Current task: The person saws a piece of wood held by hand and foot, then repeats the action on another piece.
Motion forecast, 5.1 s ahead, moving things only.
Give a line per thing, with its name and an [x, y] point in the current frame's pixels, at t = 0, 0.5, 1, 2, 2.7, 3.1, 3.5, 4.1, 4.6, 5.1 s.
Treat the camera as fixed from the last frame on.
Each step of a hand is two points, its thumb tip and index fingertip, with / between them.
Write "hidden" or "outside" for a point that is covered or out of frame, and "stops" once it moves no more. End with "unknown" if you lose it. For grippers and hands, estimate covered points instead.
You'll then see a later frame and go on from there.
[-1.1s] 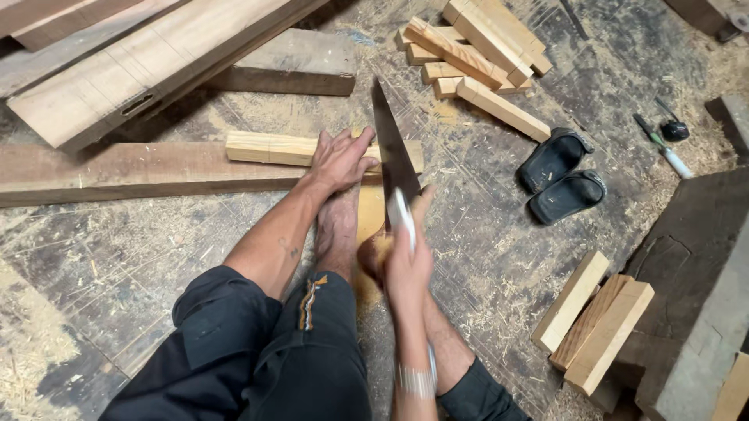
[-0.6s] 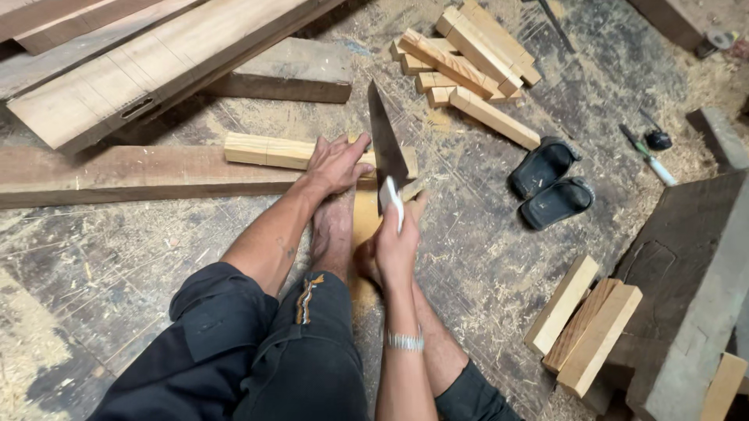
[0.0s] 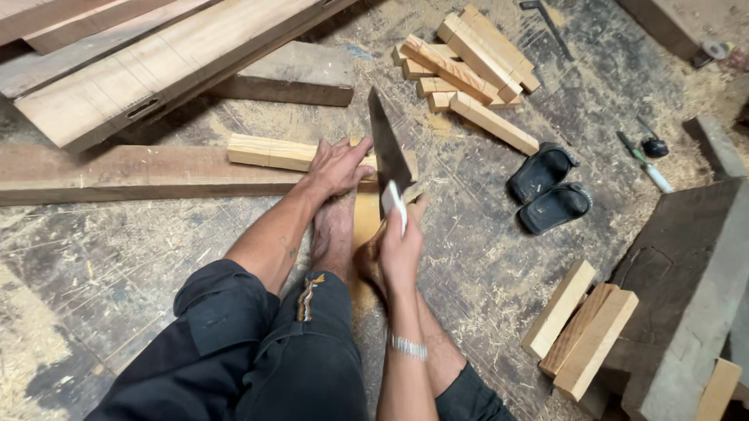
hand saw with white handle: [390, 161] [398, 207] [410, 266] [400, 209] [409, 255] [397, 177] [417, 273] [445, 298] [475, 284] [465, 288]
left hand: [373, 171]/[369, 142] [373, 173]/[369, 149] [375, 169]/[371, 147] [374, 170]/[370, 145] [375, 172]/[370, 150] [376, 170]/[373, 146] [378, 171]/[372, 152] [381, 153]/[372, 141] [365, 164]/[380, 127] [354, 163]/[350, 157]
right hand: [398, 223]/[385, 230] [403, 278]/[392, 274] [423, 352]/[415, 331] [411, 296]/[403, 286] [433, 338]/[418, 322] [406, 244]/[392, 244] [434, 370]/[424, 342] [460, 404]/[456, 380] [475, 393]/[463, 367] [465, 386]/[459, 360]

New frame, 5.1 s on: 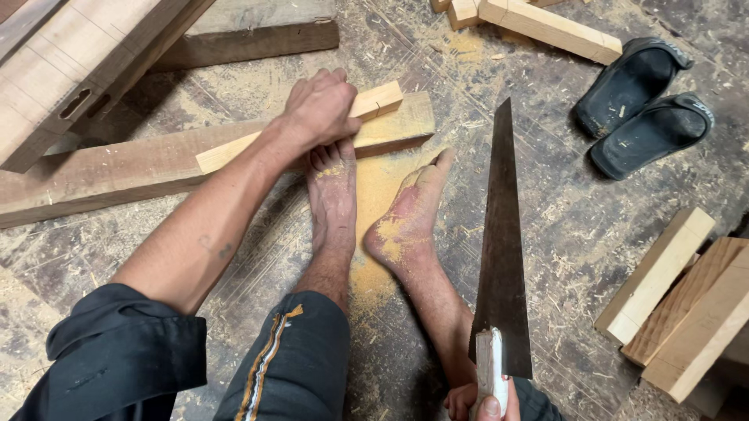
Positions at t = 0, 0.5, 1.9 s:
hand saw with white handle: [502, 263] [477, 255] [406, 215]
left hand: [342, 125]/[336, 119] [366, 129]/[362, 97] [363, 128]/[364, 78]
right hand: [496, 389]/[495, 348] [482, 394]/[487, 357] [430, 336]/[434, 304]

